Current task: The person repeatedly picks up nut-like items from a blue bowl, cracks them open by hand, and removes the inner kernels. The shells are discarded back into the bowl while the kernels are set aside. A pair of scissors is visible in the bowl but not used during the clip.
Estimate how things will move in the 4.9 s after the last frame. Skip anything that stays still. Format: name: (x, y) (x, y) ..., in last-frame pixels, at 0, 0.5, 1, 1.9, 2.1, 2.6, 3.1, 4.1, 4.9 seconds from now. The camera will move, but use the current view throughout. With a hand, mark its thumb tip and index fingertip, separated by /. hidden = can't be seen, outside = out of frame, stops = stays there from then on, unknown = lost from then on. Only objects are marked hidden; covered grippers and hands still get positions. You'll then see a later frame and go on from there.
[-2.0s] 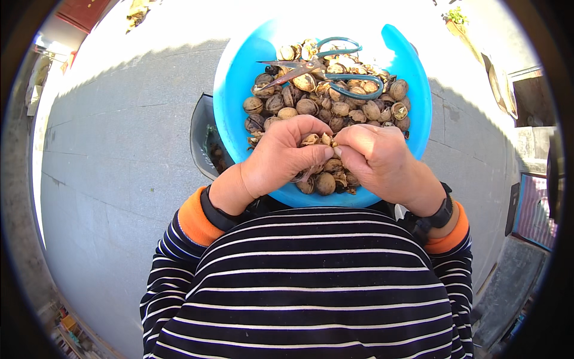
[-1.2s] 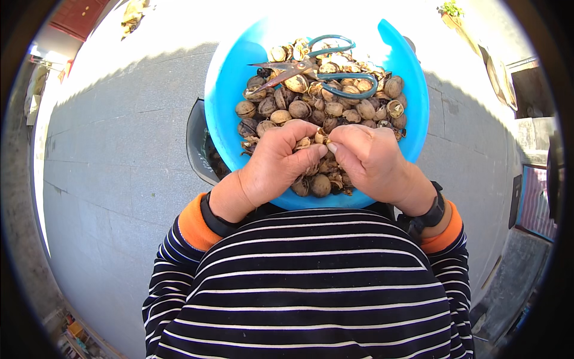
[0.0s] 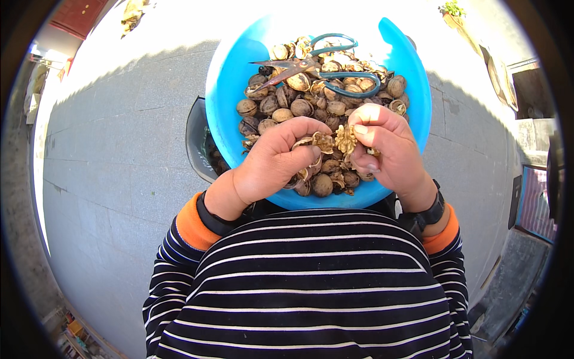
cracked walnut shell pieces: (314, 146) (306, 147) (287, 145) (290, 150) (290, 150) (285, 148) (284, 149) (272, 139) (270, 137)
golden walnut kernel: (345, 139) (368, 134) (385, 135) (375, 148) (374, 150) (452, 149) hidden hidden hidden
left hand: (317, 153)/(329, 138) (308, 147)/(328, 131) (299, 129)/(310, 125) (306, 138)/(317, 139) (306, 139)/(318, 142) (306, 137)/(311, 136) (293, 129)/(298, 134) (275, 111)/(284, 115) (292, 122)/(291, 122)
right hand: (358, 129)/(352, 129) (378, 106)/(361, 114) (387, 103)/(363, 102) (377, 120)/(343, 99) (372, 124)/(339, 99) (451, 120)/(435, 116) (393, 208)/(390, 214) (386, 191)/(385, 193) (348, 118)/(338, 98)

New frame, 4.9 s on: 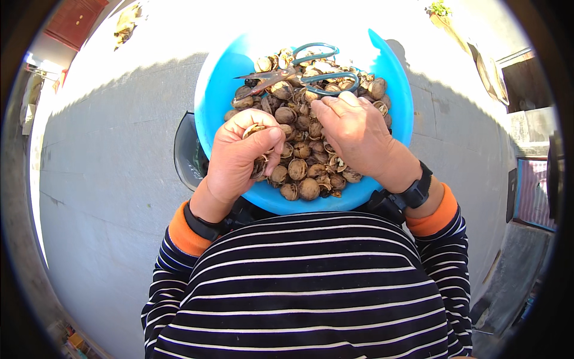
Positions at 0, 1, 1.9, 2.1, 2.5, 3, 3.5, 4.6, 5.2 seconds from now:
cracked walnut shell pieces: (257, 145) (271, 148) (264, 153) (263, 156) (264, 157) (269, 158) stops
small walnut fragment: hidden (311, 119) (303, 143) (316, 130) hidden hidden hidden hidden hidden
left hand: (276, 131)/(276, 131) (292, 135)/(294, 131) (275, 136)/(285, 131) (277, 135)/(284, 132) (283, 136)/(285, 137) (288, 135)/(298, 132) (285, 137)/(296, 131) (291, 143)/(295, 141) (291, 144)/(293, 145)
right hand: (332, 124)/(320, 106) (317, 115)/(310, 112) (313, 146)/(297, 134) (319, 139)/(305, 128) (330, 154)/(326, 150) (325, 141)/(318, 135) (324, 146)/(327, 137) (331, 147)/(330, 143) (350, 119)/(345, 119)

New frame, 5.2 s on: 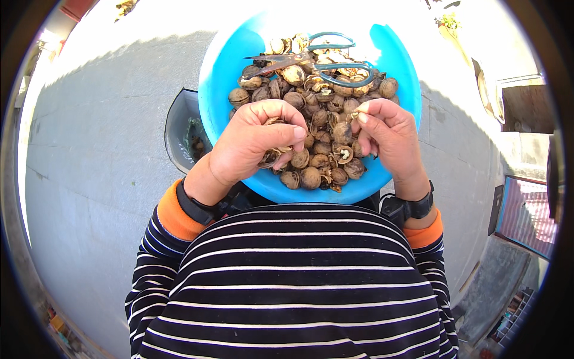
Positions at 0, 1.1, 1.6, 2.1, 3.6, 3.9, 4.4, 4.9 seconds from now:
cracked walnut shell pieces: (274, 145) (273, 144) (280, 144) (284, 129) (284, 149) (281, 148) (275, 140) (273, 143)
half-open walnut: hidden (310, 126) (310, 122) (307, 117) (298, 117) (295, 107) (289, 105) (291, 115)
left hand: (301, 131)/(302, 132) (295, 117)/(300, 120) (303, 129)/(315, 113) (301, 130)/(312, 98) (289, 113)/(300, 101) (281, 104)/(295, 88) (272, 99)/(293, 91) (278, 100)/(301, 95)
right hand: (361, 113)/(355, 113) (325, 140)/(322, 132) (329, 139)/(326, 128) (317, 102)/(308, 115) (306, 101)/(299, 110) (308, 102)/(295, 104) (306, 102)/(290, 104) (309, 116)/(299, 97)

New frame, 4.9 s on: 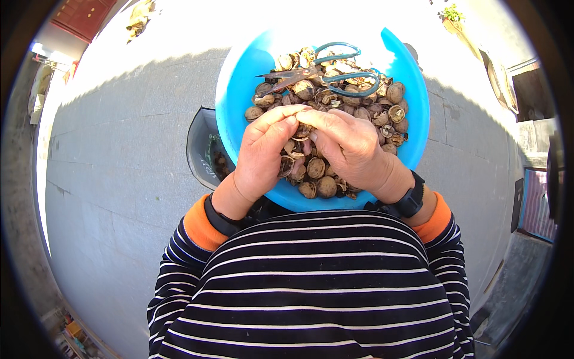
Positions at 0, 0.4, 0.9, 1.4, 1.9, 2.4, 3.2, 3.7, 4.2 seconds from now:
cracked walnut shell pieces: (288, 156) (285, 154) (289, 159) (294, 162) (295, 154) (290, 154) (299, 158) (298, 159) (304, 159)
half-open walnut: (302, 128) (303, 119) (311, 131) (311, 137) (310, 131) (306, 127) (322, 134) (319, 139) (320, 149)
walnut kernel bits: hidden (331, 123) hidden hidden hidden hidden (343, 144) (350, 143) (349, 149)
left hand: (289, 115)/(311, 108) (286, 112)/(311, 113) (300, 124)/(318, 116) (309, 144)/(322, 124) (303, 134)/(317, 121) (299, 129)/(314, 115) (317, 140)/(321, 123) (310, 136)/(320, 124) (317, 139)/(326, 129)
right hand: (320, 129)/(308, 111) (336, 129)/(324, 118) (325, 135)/(315, 121) (332, 138)/(323, 125) (343, 128)/(336, 125) (339, 159)/(338, 155) (334, 122)/(326, 129) (324, 149)/(316, 127) (327, 160)/(312, 121)

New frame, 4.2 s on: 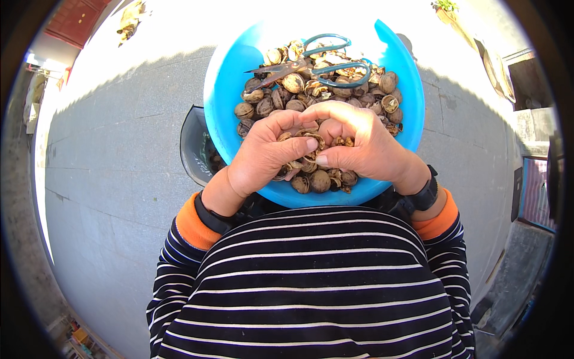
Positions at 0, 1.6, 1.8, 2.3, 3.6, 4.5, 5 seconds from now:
cracked walnut shell pieces: (296, 154) (278, 142) (279, 141) (162, 135) hidden hidden hidden
half-open walnut: (312, 144) (288, 123) (290, 124) (157, 110) hidden hidden hidden
round brown walnut: hidden (390, 83) (390, 83) (390, 83) (390, 83) (360, 89) (341, 93)
left hand: (309, 133)/(317, 122) (281, 116)/(294, 109) (281, 115)/(294, 107) (148, 119)/(165, 101) (317, 108)/(334, 102) (339, 148)/(351, 137) (336, 123)/(322, 83)
right hand: (319, 155)/(303, 116) (391, 190)/(390, 188) (436, 155)/(433, 152) (368, 163)/(369, 161) (361, 171)/(369, 167) (354, 93)/(354, 80) (344, 103)/(336, 82)

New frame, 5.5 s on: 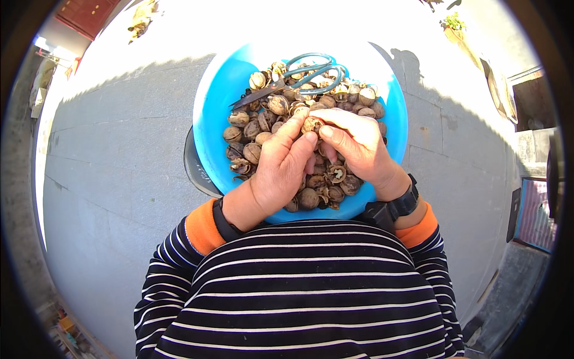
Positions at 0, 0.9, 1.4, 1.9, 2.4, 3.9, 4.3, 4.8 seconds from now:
round brown walnut: (312, 127) (313, 134) (314, 139) (318, 133) (313, 137) (306, 140) (310, 135) (310, 141)
left hand: (311, 135)/(317, 111) (321, 141)/(327, 128) (322, 147)/(328, 133) (312, 141)/(327, 130) (311, 140)/(317, 122) (292, 126)/(313, 119) (296, 124)/(314, 118) (296, 121)/(317, 126)
right hand: (326, 129)/(311, 115) (326, 133)/(311, 122) (328, 135)/(315, 127) (337, 124)/(319, 119) (327, 130)/(318, 125) (338, 127)/(335, 126) (330, 134)/(326, 128) (319, 146)/(318, 132)

